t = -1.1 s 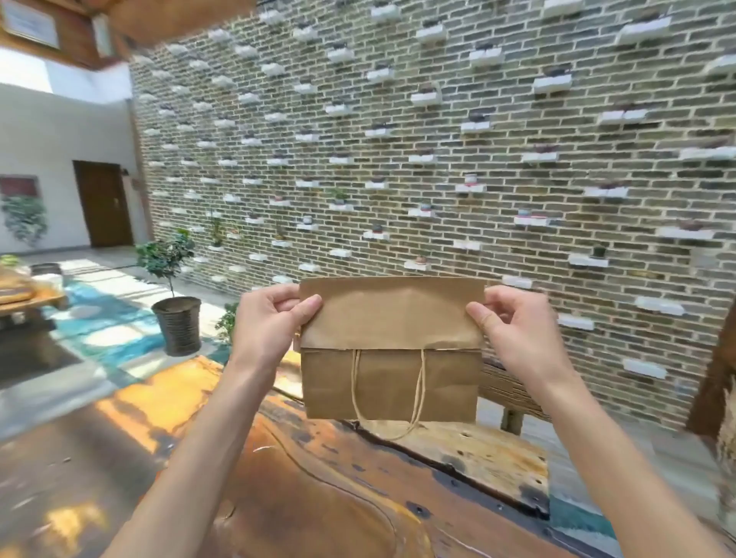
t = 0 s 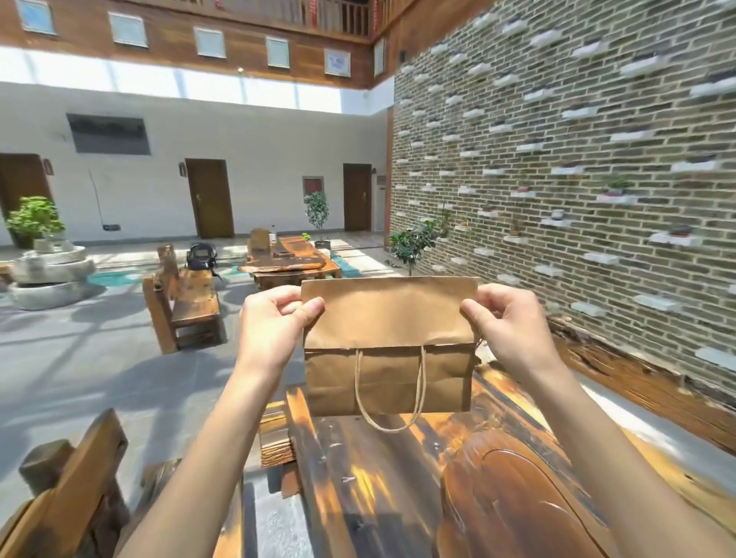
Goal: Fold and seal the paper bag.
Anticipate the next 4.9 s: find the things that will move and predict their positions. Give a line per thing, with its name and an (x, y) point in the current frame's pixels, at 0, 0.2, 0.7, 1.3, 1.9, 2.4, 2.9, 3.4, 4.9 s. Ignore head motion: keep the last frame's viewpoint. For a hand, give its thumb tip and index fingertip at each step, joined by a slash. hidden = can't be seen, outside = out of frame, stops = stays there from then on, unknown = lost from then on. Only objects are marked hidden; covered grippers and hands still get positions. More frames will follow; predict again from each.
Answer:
brown paper bag with handles: (389, 346) (365, 326) (354, 279) (379, 284) (390, 335) (386, 380) (381, 401) stops
left hand: (322, 299)/(326, 298) (309, 289)/(312, 286) (321, 256)/(323, 252) (361, 270)/(362, 268) (384, 322)/(374, 317) (383, 366)/(378, 363) (374, 385)/(374, 379) (373, 386)/(378, 387) (374, 383)/(378, 388)
right hand: (457, 303)/(465, 318) (423, 292)/(424, 301) (393, 259)/(389, 262) (412, 277)/(409, 282) (415, 341)/(412, 341) (406, 401)/(399, 391) (398, 425)/(398, 424) (396, 420)/(400, 422) (401, 412)/(401, 422)

